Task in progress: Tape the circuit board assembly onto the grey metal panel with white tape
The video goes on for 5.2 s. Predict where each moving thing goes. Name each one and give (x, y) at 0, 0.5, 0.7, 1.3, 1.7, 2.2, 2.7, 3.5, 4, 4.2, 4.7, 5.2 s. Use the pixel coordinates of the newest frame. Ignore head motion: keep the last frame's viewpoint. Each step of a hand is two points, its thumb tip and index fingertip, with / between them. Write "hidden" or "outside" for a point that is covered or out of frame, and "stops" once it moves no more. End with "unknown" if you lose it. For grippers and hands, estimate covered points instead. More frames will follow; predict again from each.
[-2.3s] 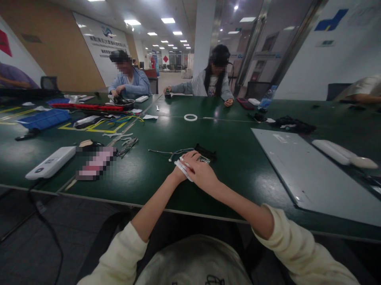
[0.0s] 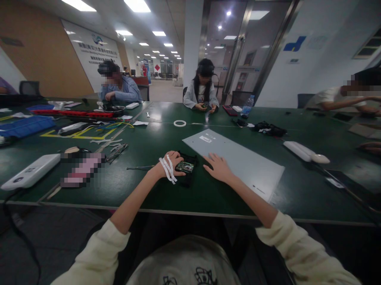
grey metal panel: (237, 161) (227, 161) (213, 165) (188, 173) (184, 171) stops
circuit board assembly with black bracket and cables: (185, 167) (169, 159) (165, 156) (181, 156) (180, 163) (180, 163) (182, 165) (185, 166) stops
white tape strip: (170, 164) (152, 158) (145, 156) (165, 154) (161, 162) (156, 172) (158, 173) (162, 173) (161, 173) (161, 170) (161, 173) (153, 175)
white tape strip: (168, 169) (150, 163) (144, 161) (165, 158) (170, 168) (155, 175) (156, 177) (160, 176) (160, 175) (160, 172) (159, 175) (151, 178)
white tape strip: (165, 169) (146, 164) (139, 162) (161, 161) (167, 170) (150, 176) (152, 179) (156, 177) (155, 176) (155, 174) (155, 177) (146, 180)
left hand: (184, 175)/(183, 162) (170, 167)/(165, 157) (165, 164)/(160, 154) (182, 164)/(175, 154) (182, 169)/(181, 161) (171, 175)/(173, 160) (172, 177)/(173, 163) (176, 174)/(177, 163) (174, 172)/(176, 160) (175, 171)/(176, 158) (174, 174)/(175, 159) (165, 174)/(166, 162)
right hand: (204, 166)/(204, 157) (198, 172)/(196, 162) (191, 183)/(187, 170) (180, 212)/(170, 195) (168, 165)/(164, 160) (190, 170)/(190, 155) (193, 172)/(190, 161) (197, 172)/(194, 161) stops

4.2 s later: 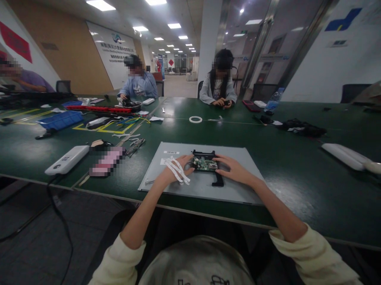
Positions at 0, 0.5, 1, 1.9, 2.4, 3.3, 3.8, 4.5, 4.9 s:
white tape strip: (179, 168) (178, 171) (171, 173) (190, 163) (194, 162) (196, 156) (212, 151) (215, 157) (215, 156)
white tape strip: (178, 170) (177, 173) (169, 175) (187, 167) (191, 167) (192, 164) (194, 161) (203, 162) (203, 162)
white tape strip: (173, 171) (173, 174) (164, 177) (185, 172) (191, 173) (189, 167) (189, 164) (200, 165) (200, 164)
left hand: (193, 170)/(195, 157) (193, 173)/(193, 157) (184, 173)/(184, 160) (198, 154)/(197, 145) (202, 153)/(201, 144) (202, 151)/(201, 143) (200, 150)/(205, 145) (209, 158)/(210, 156) (208, 158)/(211, 156)
right hand: (217, 172)/(213, 160) (217, 171)/(213, 161) (217, 170)/(214, 159) (206, 169)/(201, 172) (206, 173)/(207, 174) (208, 164)/(209, 170) (220, 157)/(218, 161) (222, 161)/(221, 165) (220, 162)/(221, 166)

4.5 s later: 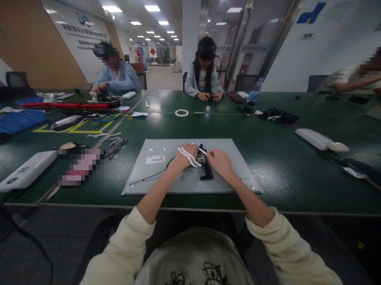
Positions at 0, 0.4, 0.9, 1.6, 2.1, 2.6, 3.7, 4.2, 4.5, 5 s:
white tape strip: (190, 156) (191, 156) (191, 157) (191, 157) (190, 154) (203, 157) (209, 171) stops
white tape strip: (188, 159) (188, 159) (188, 159) (188, 159) (185, 156) (170, 166) (189, 203) (181, 195) (178, 193) (171, 156)
left hand: (197, 151)/(197, 150) (195, 152)/(198, 149) (195, 151)/(198, 148) (195, 151)/(197, 145) (194, 142)/(196, 132) (179, 150)/(182, 142) (202, 183)/(204, 172) (200, 184)/(204, 173) (199, 186)/(204, 175) (167, 176)/(169, 167)
right hand: (209, 153)/(209, 157) (207, 154)/(209, 158) (208, 156)/(211, 157) (212, 158)/(213, 160) (203, 151)/(200, 156) (215, 160)/(215, 166) (220, 168)/(221, 166) (196, 213)/(185, 208) (195, 196)/(187, 195) (173, 156)/(172, 156)

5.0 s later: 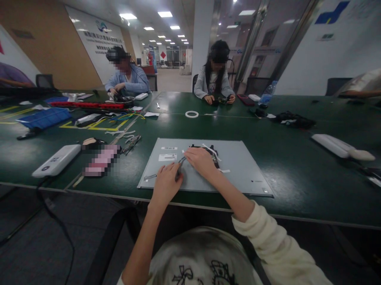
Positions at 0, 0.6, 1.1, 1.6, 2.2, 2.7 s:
grey metal panel: (202, 166) (202, 166) (202, 166) (202, 166) (202, 166) (230, 153)
circuit board assembly with black bracket and cables: (207, 158) (207, 158) (207, 158) (207, 158) (207, 158) (225, 146)
left hand: (180, 173)/(182, 165) (180, 170)/(183, 161) (181, 159)/(184, 153) (184, 161)/(185, 152) (161, 162)/(158, 151) (159, 166)/(159, 159)
right hand: (186, 155)/(184, 154) (185, 166)/(184, 166) (178, 184)/(180, 168) (183, 201)/(184, 177) (191, 191)/(187, 172) (201, 156)/(204, 147)

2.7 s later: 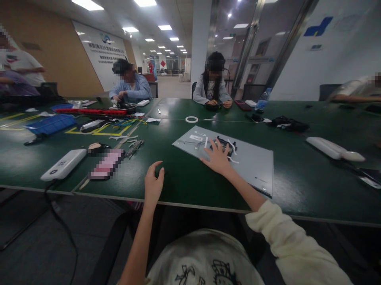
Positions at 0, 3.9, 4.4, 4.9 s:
grey metal panel: (229, 156) (278, 149) stops
left hand: (162, 169)/(162, 163) (169, 172)/(169, 165) unknown

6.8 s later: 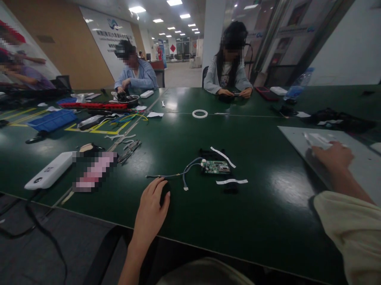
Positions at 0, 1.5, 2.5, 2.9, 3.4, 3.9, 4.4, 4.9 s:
grey metal panel: (339, 166) (339, 166) (339, 166) (339, 166) (354, 198) (335, 199) (331, 195) (311, 221)
circuit board assembly with black bracket and cables: (217, 167) (217, 167) (217, 167) (217, 167) (217, 167) (216, 171) (210, 158) (213, 155)
white tape strip: (223, 156) (223, 156) (223, 156) (223, 156) (223, 156) (221, 157) (218, 143) (223, 141)
white tape strip: (232, 181) (232, 181) (232, 181) (232, 181) (232, 181) (229, 182) (228, 167) (230, 166)
white tape strip: hidden (176, 180) (186, 166) (186, 165) (188, 165) (187, 165) (176, 161) (177, 161)
left hand: (168, 192)/(169, 182) (209, 175)/(214, 170) (212, 179)/(211, 152) (211, 181)/(212, 153) (212, 181)/(213, 154) (212, 178)/(212, 154) (206, 167)/(204, 143) (207, 166)/(205, 140)

